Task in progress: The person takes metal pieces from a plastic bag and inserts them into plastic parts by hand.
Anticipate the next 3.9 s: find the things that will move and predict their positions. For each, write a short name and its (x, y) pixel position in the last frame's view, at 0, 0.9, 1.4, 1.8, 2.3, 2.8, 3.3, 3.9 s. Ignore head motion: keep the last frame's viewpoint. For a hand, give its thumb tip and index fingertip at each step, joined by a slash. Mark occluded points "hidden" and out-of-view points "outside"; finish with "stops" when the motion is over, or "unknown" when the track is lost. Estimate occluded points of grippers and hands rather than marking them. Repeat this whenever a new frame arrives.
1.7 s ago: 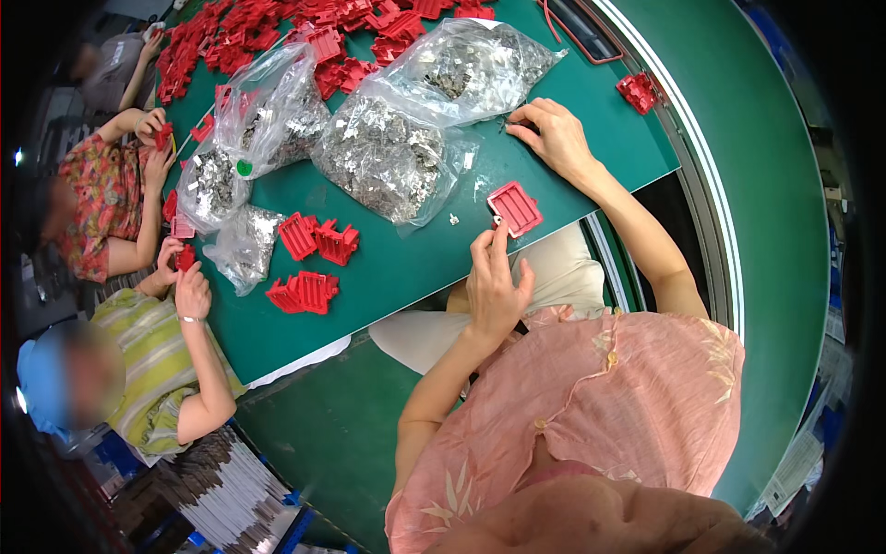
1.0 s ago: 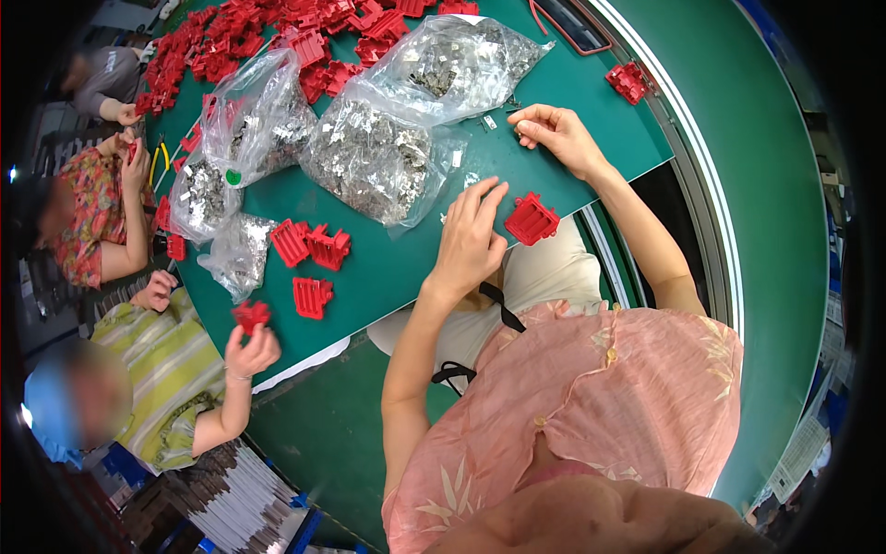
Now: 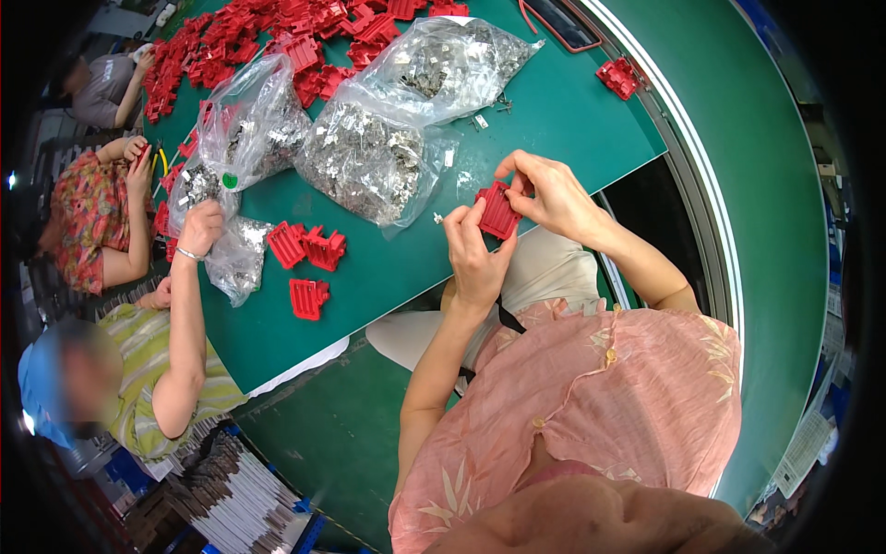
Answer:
red plastic housing: (497, 211) (478, 230) stops
left hand: (511, 228)/(481, 199) (493, 245)/(466, 222) (494, 247)/(471, 223) (494, 246)/(468, 223) (491, 245)/(459, 222) (490, 236)/(457, 214) unknown
right hand: (514, 192)/(505, 175) (496, 210)/(503, 203) (504, 212)/(512, 206) (503, 212)/(511, 205) (504, 197)/(508, 191) (510, 159)/(517, 154) (499, 109)/(499, 103) (558, 129)/(559, 123)

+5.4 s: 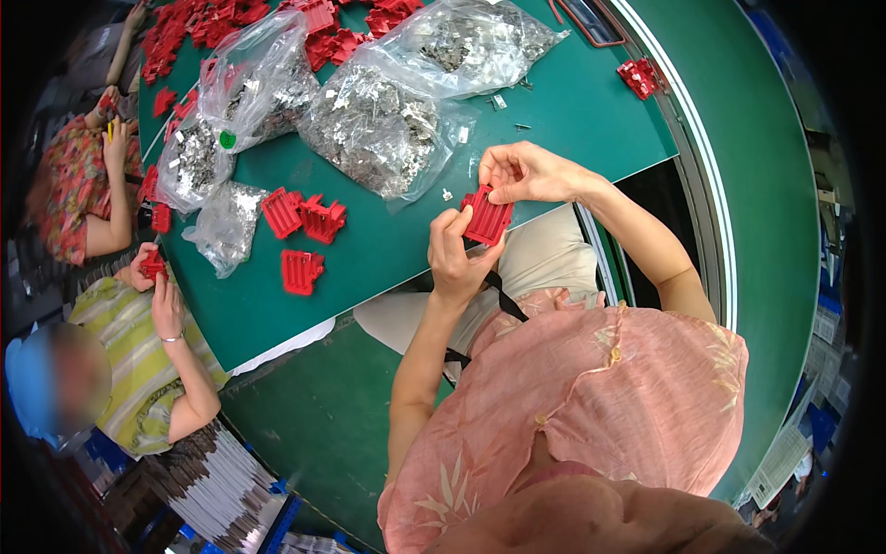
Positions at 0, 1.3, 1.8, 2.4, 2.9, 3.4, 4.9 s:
red plastic housing: (486, 215) (465, 216) (441, 228) (300, 259) (293, 258) stops
red plastic housing: hidden hidden hidden outside outside (471, 170) (457, 203)
left hand: (497, 231)/(469, 207) (478, 227)/(449, 212) (450, 241)/(419, 222) (319, 263)/(283, 270) (376, 245)/(357, 230) (504, 195)/(427, 153) (473, 214)/(435, 184)
right hand: (490, 202)/(484, 188) (487, 205)/(476, 185) (465, 220)/(449, 206) outside outside (505, 149)/(476, 149) (504, 156)/(503, 152)

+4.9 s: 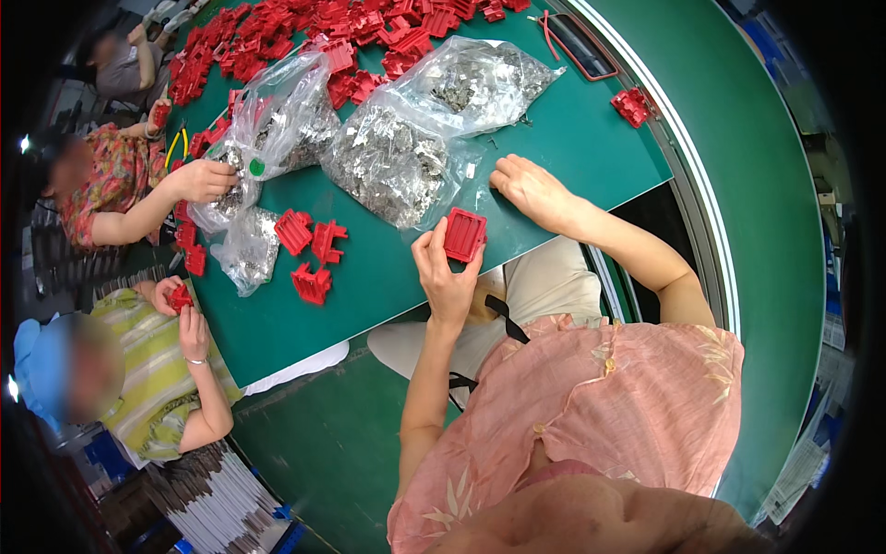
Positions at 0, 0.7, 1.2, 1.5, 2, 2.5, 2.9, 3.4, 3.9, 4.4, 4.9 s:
red plastic housing: (464, 235) (469, 234) (469, 236) (472, 237) (470, 238) (464, 236) (460, 234) (462, 236) (459, 237) (333, 276) (313, 285)
red plastic housing: hidden hidden hidden hidden hidden hidden hidden hidden hidden outside (485, 99)
right hand: (506, 191)/(505, 187) (484, 211)/(474, 192) (479, 215)/(465, 196) (478, 224)/(471, 213) (440, 200)/(435, 191) (445, 185)/(448, 178) (463, 195)/(463, 190) (479, 227)/(478, 207) (473, 230)/(462, 213) outside (520, 123)/(511, 110)

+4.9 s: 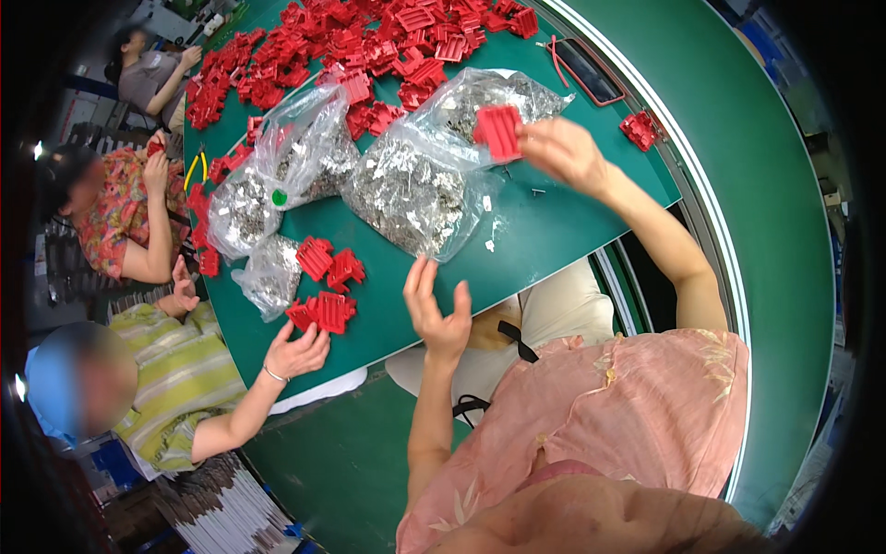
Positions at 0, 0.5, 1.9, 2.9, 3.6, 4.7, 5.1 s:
red plastic housing: (498, 132) (475, 273) (479, 272) (475, 269) (474, 272) (340, 312) (338, 311)
red plastic housing: hidden hidden hidden hidden hidden (423, 75) (456, 214)
left hand: (456, 280)/(430, 260) (490, 288)/(454, 254) (497, 281)/(468, 264) (491, 279)/(458, 262) (494, 279)/(461, 263) (365, 321)/(331, 317) (480, 270)/(431, 245)
right hand: (533, 154)/(524, 142) (502, 293)/(485, 282) (495, 262)/(486, 238) (513, 172)/(518, 169) (489, 257)/(495, 252) (426, 67)/(431, 59) (479, 198)/(462, 173)

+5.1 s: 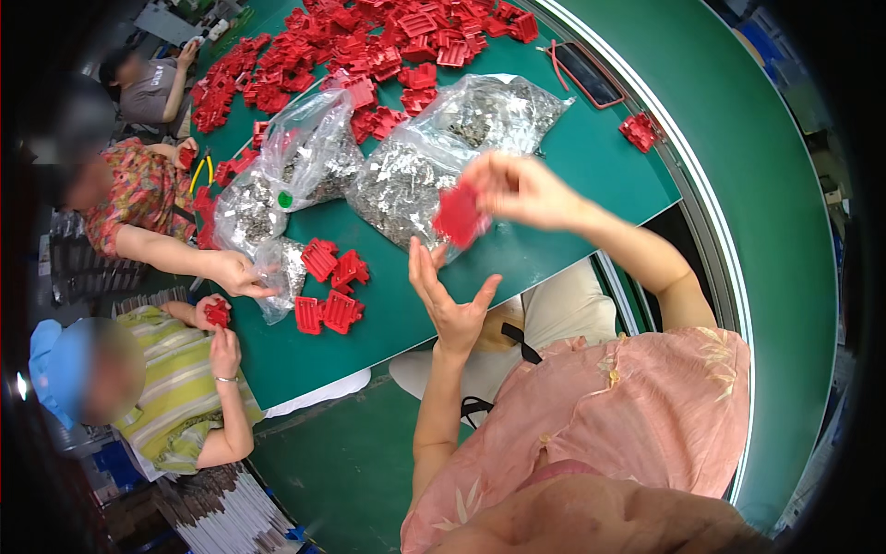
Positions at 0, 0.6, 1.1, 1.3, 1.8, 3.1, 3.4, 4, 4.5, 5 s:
red plastic housing: (460, 215) (485, 266) stops
small metal pin: hidden hidden hidden (461, 213) (497, 226) hidden hidden hidden hidden hidden
left hand: (483, 270)/(435, 245) (501, 278)/(468, 256) (502, 278)/(468, 256) (503, 278)/(469, 256) (504, 273)/(470, 254) stops
right hand: (481, 199)/(465, 175) (466, 218)/(457, 209) (465, 215)/(461, 209) (468, 213)/(468, 208) (506, 221)/(497, 213) (504, 212)/(501, 204) (487, 212)/(488, 198) (480, 215)/(483, 205) (505, 237)/(500, 227) (500, 245)/(490, 231)

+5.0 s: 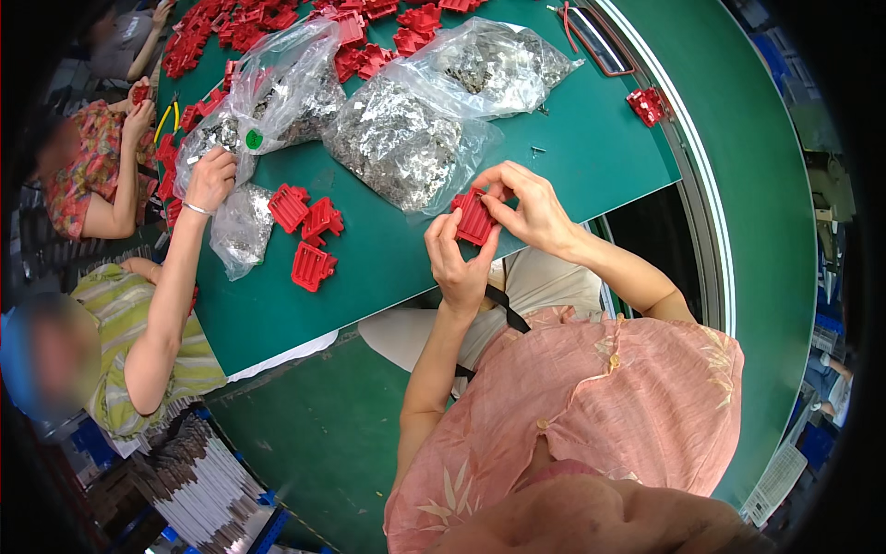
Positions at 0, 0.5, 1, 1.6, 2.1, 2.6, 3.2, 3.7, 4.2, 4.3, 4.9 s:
red plastic housing: (313, 266) (313, 266) (313, 266) (313, 266) (246, 297) stops
red plastic housing: (473, 216) (473, 215) (471, 217) (330, 273) (277, 296) stops
red plastic housing: hidden hidden hidden hidden hidden (403, 20) (490, 235) (460, 240) (465, 232) (470, 230) (482, 220)
left hand: (493, 227)/(460, 208) (492, 227)/(459, 208) (489, 230)/(455, 211) (346, 274)/(312, 274) (284, 303)/(254, 306) (327, 288)/(298, 287) (507, 257)/(449, 199) (479, 248)/(441, 216) (477, 250)/(447, 214) (479, 247)/(452, 213) (496, 237)/(464, 208)
right hand: (491, 200)/(482, 184) (492, 198)/(482, 183) (479, 202)/(469, 191) (295, 255)/(277, 226) (314, 81)/(303, 73) (432, 9)/(414, 8) (500, 198)/(474, 209) (447, 169)/(442, 157) (453, 169)/(452, 164) (454, 168)/(455, 165) (504, 200)/(500, 192)

